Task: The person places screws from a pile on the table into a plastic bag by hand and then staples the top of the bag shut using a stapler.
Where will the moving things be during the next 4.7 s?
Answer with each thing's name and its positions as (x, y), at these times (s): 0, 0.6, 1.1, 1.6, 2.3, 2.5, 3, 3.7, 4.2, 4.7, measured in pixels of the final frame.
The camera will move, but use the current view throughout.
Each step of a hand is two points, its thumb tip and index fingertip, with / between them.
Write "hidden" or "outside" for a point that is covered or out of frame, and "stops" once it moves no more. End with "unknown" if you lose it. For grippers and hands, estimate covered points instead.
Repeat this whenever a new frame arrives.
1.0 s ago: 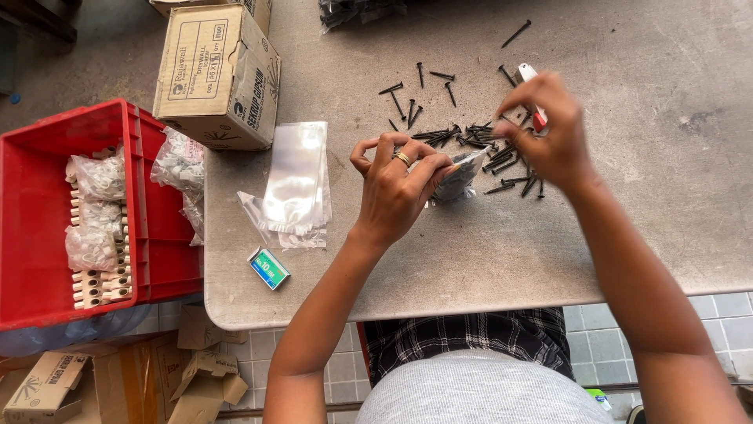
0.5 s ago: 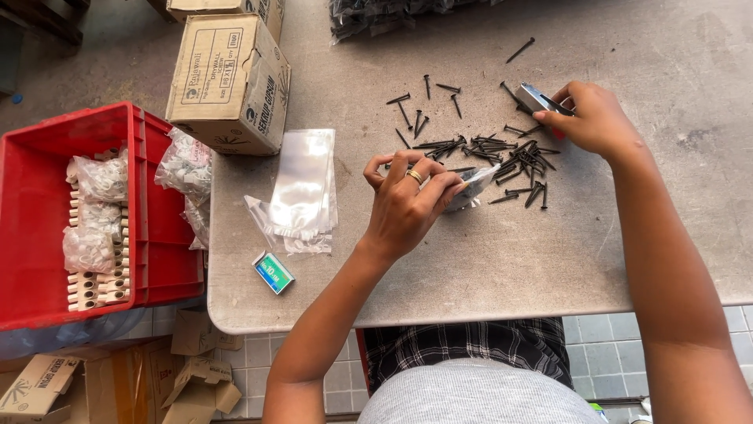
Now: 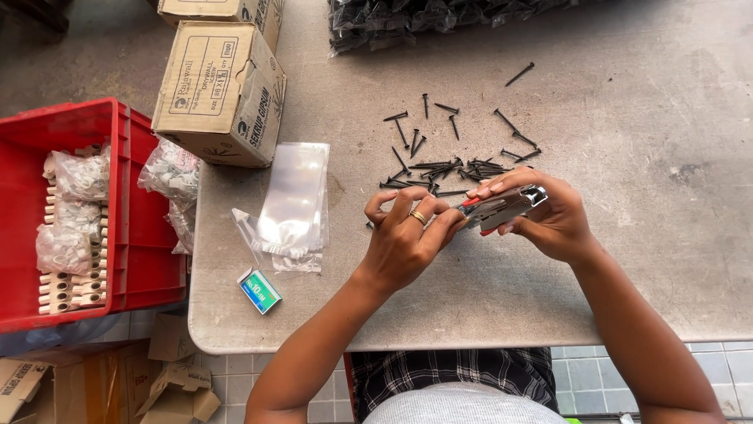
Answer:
red and silver stapler: (504, 207) (494, 214) (496, 215) (499, 213) (504, 210) (518, 207) (548, 180) (512, 211) (503, 213) (503, 205)
left hand: (459, 213)/(453, 218) (458, 208)/(452, 213) (459, 216)/(451, 208) (471, 221)/(463, 200) (457, 209)/(461, 203) (459, 209)/(458, 204) (460, 209)/(459, 204) (460, 210)/(464, 209) (456, 212)/(462, 207) (475, 219)/(469, 197)
right hand: (495, 231)/(496, 197) (477, 231)/(488, 202) (478, 228)/(493, 208) (474, 220)/(491, 206) (487, 220)/(501, 194) (503, 218)/(518, 191) (538, 190)/(542, 172) (487, 225)/(503, 194) (477, 223)/(491, 203) (484, 212)/(501, 198)

